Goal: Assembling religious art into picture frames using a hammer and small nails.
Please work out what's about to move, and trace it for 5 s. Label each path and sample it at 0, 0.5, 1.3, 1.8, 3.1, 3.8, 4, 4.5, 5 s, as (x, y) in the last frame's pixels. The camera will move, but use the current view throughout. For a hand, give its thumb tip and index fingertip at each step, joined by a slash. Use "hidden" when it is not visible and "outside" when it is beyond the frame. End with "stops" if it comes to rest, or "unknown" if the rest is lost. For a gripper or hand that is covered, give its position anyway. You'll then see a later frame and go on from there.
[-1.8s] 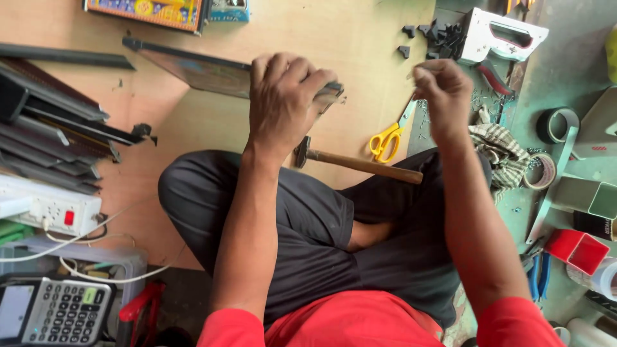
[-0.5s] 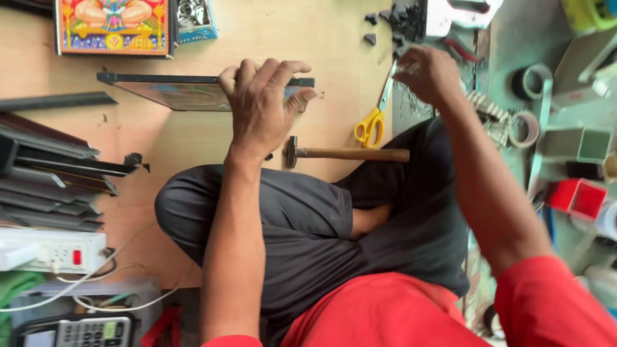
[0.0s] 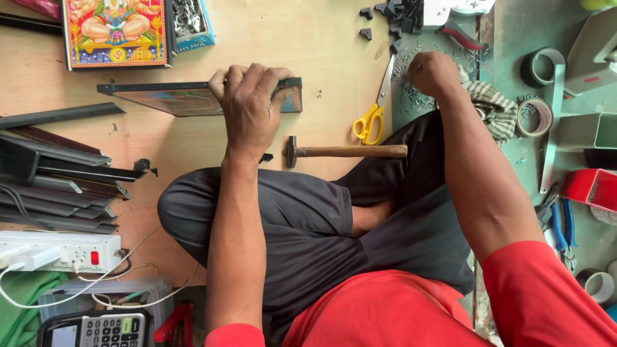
black-framed blue Hanuman picture: (198, 98) (213, 94) (204, 97) (206, 97) (206, 91) (213, 100) (212, 95) (275, 75) (289, 75)
wooden-handled hammer: (344, 151) (344, 151) (344, 151) (344, 151) (421, 111) (373, 104) (350, 160) (345, 172) (345, 172)
left hand: (298, 86)/(291, 76) (307, 90)/(305, 79) (314, 92)/(292, 83) (316, 93)/(298, 82) (321, 88)/(298, 82) (319, 97)/(295, 87) (309, 90)/(298, 79) (198, 87)/(186, 79) (231, 76)/(216, 67)
right hand: (404, 81)/(410, 75) (403, 53)/(402, 55) (310, 83)/(310, 79) (305, 86)/(305, 81) (412, 126)/(413, 105) (397, 132)/(384, 103) (371, 175)/(364, 160) (395, 102)/(415, 82) (418, 78)/(420, 77)

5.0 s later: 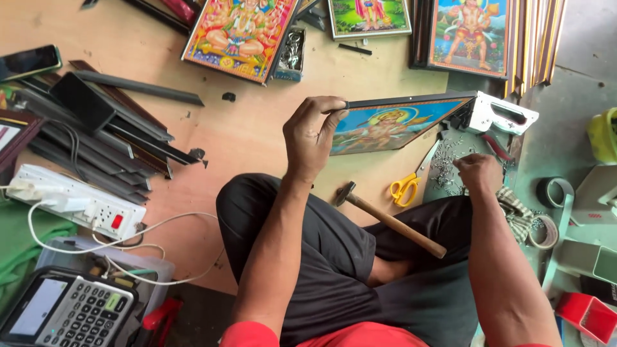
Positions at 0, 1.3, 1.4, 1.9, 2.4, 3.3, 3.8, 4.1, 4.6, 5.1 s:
black-framed blue Hanuman picture: (393, 123) (377, 126) (378, 125) (396, 118) (389, 128) (395, 126) (354, 129) (351, 126) (302, 114) (303, 121)
wooden-handled hammer: (390, 221) (390, 221) (390, 221) (390, 221) (395, 205) (393, 130) (398, 179) (388, 199) (379, 206) (379, 206)
left hand: (344, 109)/(337, 99) (344, 122)/(346, 113) (345, 122)/(345, 113) (346, 121)/(344, 117) (341, 120)/(341, 122) (339, 129)/(337, 120) (294, 105)/(292, 99) (323, 101)/(327, 96) (405, 142)/(371, 124) (396, 135)/(373, 123)
right hand: (456, 162)/(458, 162) (356, 115)/(353, 109) (357, 117)/(353, 110) (361, 139)/(349, 125) (409, 220)/(401, 205) (450, 159)/(438, 145) (417, 202)/(409, 188) (402, 193)/(405, 178) (413, 128)/(415, 121) (424, 125)/(426, 112)

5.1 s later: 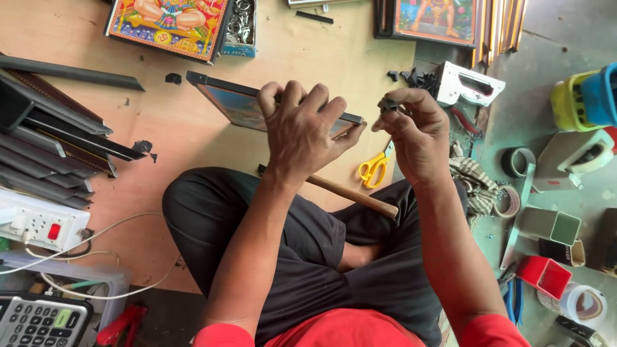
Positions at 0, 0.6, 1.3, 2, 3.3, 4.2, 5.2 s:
black-framed blue Hanuman picture: (258, 108) (265, 110) (260, 107) (266, 107) (271, 110) (269, 109) (276, 102)
wooden-handled hammer: (345, 192) (345, 192) (345, 192) (345, 192) (345, 192) (345, 192) (496, 204)
small black plastic corner piece: (389, 104) (372, 113) (355, 119) (365, 120) (372, 134) hidden (381, 136)
left hand: (363, 123)/(338, 110) (363, 126)/(344, 115) (365, 131)/(350, 102) (370, 127)/(360, 113) (382, 145)/(361, 124) (371, 132)/(366, 125) (379, 135)/(372, 131)
right hand: (393, 112)/(395, 97) (379, 113)/(390, 109) (370, 123)/(360, 106) (413, 147)/(424, 133) (388, 125)/(394, 122) (377, 141)/(376, 129) (491, 215)/(500, 195)

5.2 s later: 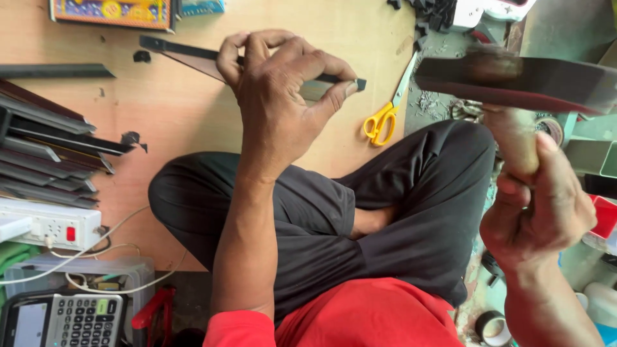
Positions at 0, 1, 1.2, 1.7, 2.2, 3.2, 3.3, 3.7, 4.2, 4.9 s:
black-framed blue Hanuman picture: (222, 66) (219, 83) (214, 77) (315, 68) (353, 64) (322, 59) (319, 56) (311, 61) (317, 58) (325, 57)
wooden-handled hammer: (516, 149) (445, 121) (387, 167) (354, 171) (354, 171) (354, 171) (354, 171) (354, 171) (363, 162) (337, 79)
small black plastic corner piece: (361, 85) (356, 91) (351, 82) (212, 54) (261, 72) (262, 67) (261, 66) hidden hidden hidden
left hand: (358, 84)/(347, 80) (342, 85)/(336, 69) (342, 88)/(333, 70) (231, 60)/(218, 49) (268, 75)/(262, 63) (261, 68)/(258, 61) (261, 68)/(257, 61) (268, 71)/(267, 65) (263, 71)/(262, 66) (263, 72)/(261, 67)
right hand: (510, 163)/(521, 137) (476, 164)/(468, 130) (419, 196)/(408, 178) (419, 114)/(440, 104) (436, 81)/(440, 82) (267, 62)/(268, 58) (266, 62)/(267, 57) (280, 77)/(264, 62) (354, 171)/(344, 151) (358, 110)/(339, 75)

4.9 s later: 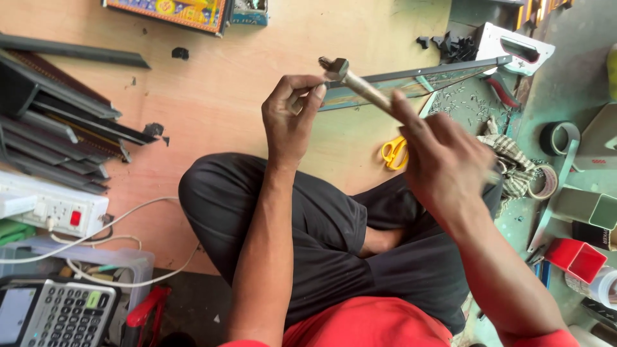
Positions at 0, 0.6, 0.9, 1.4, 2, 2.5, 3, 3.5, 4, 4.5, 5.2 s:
black-framed blue Hanuman picture: (407, 86) (415, 84) (402, 79) (394, 7) outside outside outside outside hidden hidden hidden
wooden-handled hammer: (388, 104) (400, 106) (376, 171) (375, 193) stops
framed red and yellow deity picture: (169, 10) (169, 10) (169, 10) (169, 10) outside outside (359, 83) (298, 84) (297, 94) (304, 99) (300, 102)
small black plastic corner piece: hidden hidden hidden hidden hidden hidden (434, 100) (432, 110) (396, 117) (390, 120) (390, 122)
left hand: (322, 88)/(320, 82) (316, 89)/(291, 52) (316, 84)/(313, 78) outside (172, 18)/(161, 17) outside (301, 61)/(282, 29) (350, 85)/(353, 77) (391, 133)/(367, 107) (401, 142)/(374, 108) (395, 128)/(384, 114)
right hand: (406, 136)/(397, 101) (413, 133)/(406, 96) (383, 166)/(391, 146) (455, 67)/(462, 65) outside (422, 69)/(419, 64) (429, 105)/(438, 95) (433, 113)/(436, 102) (396, 128)/(402, 110) (393, 130)/(389, 107) (445, 116)/(447, 117)

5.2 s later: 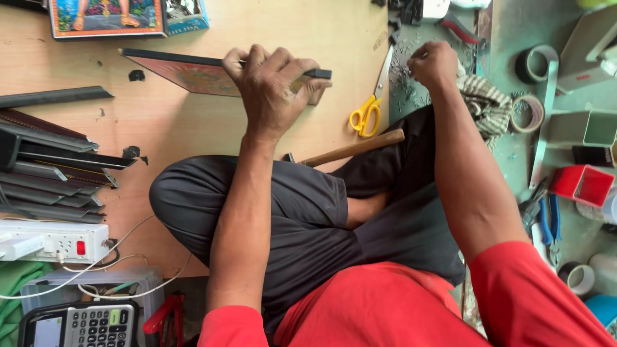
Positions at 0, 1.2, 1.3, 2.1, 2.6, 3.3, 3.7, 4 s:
wooden-handled hammer: (345, 151) (345, 151) (345, 151) (345, 151) (345, 151) (392, 109) (425, 95) (443, 85)
left hand: (331, 79)/(314, 68) (334, 73)/(314, 62) (332, 72)/(313, 63) (327, 70)/(307, 62) (322, 66)/(313, 64) (326, 69)/(316, 66) stops
right hand: (410, 60)/(413, 60) (422, 38)/(423, 43) (427, 40)/(426, 44) (327, 62)/(328, 61) (329, 76)/(319, 62) (409, 127)/(405, 119) (427, 120)/(430, 93) (440, 124)/(441, 96)

